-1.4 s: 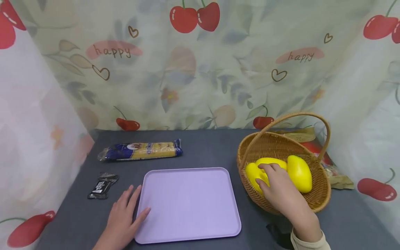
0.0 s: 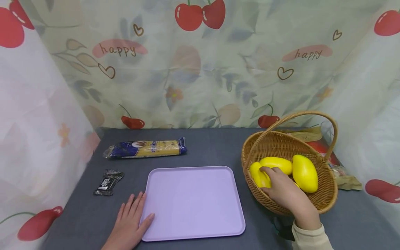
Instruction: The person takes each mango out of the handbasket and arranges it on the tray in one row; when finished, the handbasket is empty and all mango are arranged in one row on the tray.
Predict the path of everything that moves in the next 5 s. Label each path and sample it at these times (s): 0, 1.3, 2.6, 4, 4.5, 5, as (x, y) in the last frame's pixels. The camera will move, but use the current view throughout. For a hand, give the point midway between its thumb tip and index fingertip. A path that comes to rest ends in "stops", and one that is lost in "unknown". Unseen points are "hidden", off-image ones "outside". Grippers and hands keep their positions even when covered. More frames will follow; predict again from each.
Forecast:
yellow mango: (260, 176) (275, 173) (203, 179) (156, 187) stops
right hand: (258, 178) (270, 174) (203, 180) (159, 183) (159, 182) (170, 182)

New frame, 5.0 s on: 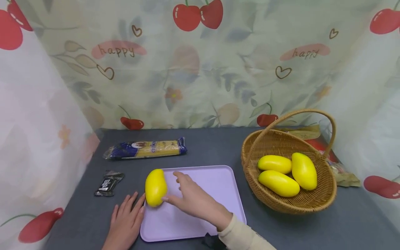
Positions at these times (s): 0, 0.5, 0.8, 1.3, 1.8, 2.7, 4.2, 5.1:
yellow mango: (279, 183) (279, 183) (279, 183) (279, 183) (278, 183) (277, 185) (280, 173) (236, 187)
right hand: (170, 182) (233, 183) (263, 167) (267, 174) (270, 178) (270, 182) (274, 166) (232, 178)

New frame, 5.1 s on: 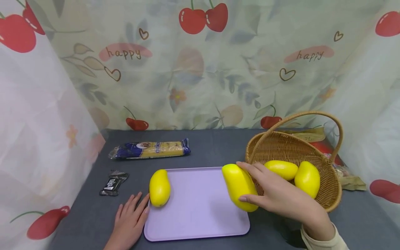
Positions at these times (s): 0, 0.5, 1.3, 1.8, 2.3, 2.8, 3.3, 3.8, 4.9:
yellow mango: (240, 187) (205, 191) (185, 185) (181, 185) stops
right hand: (236, 179) (203, 181) (187, 174) (183, 174) (183, 175) (183, 175) (192, 175) (251, 194) (269, 167)

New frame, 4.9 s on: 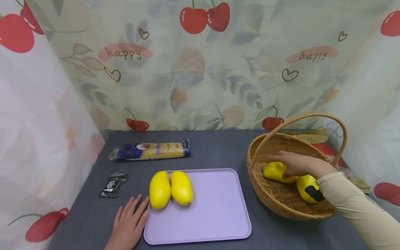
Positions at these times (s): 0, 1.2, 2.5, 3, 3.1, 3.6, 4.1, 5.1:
yellow mango: (279, 172) (279, 171) (278, 168) (276, 165) (276, 165) (278, 167) (281, 171) (271, 184)
right hand: (271, 169) (272, 168) (270, 165) (270, 162) (270, 162) (271, 163) (275, 166) (263, 180)

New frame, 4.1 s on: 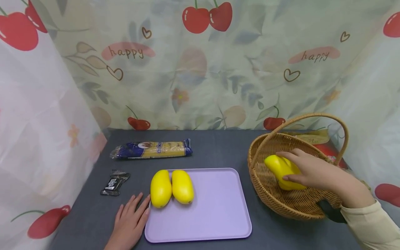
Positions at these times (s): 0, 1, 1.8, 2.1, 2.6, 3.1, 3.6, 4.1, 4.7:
yellow mango: (283, 171) (273, 184) (228, 187) (216, 187) (209, 185) (208, 182) (205, 182) stops
right hand: (276, 166) (265, 179) (223, 183) (213, 181) (208, 176) (209, 177) (206, 179) (203, 180) (203, 180)

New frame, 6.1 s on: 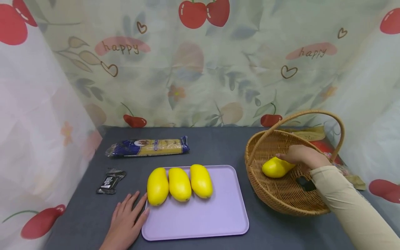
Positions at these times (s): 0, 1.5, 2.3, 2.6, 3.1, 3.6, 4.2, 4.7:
yellow mango: (277, 167) (272, 174) (272, 173) (272, 173) (272, 172) (272, 172) (276, 169) (282, 168)
right hand: (280, 155) (262, 163) (263, 167) (265, 166) (265, 166) (265, 166) (269, 163) (275, 164)

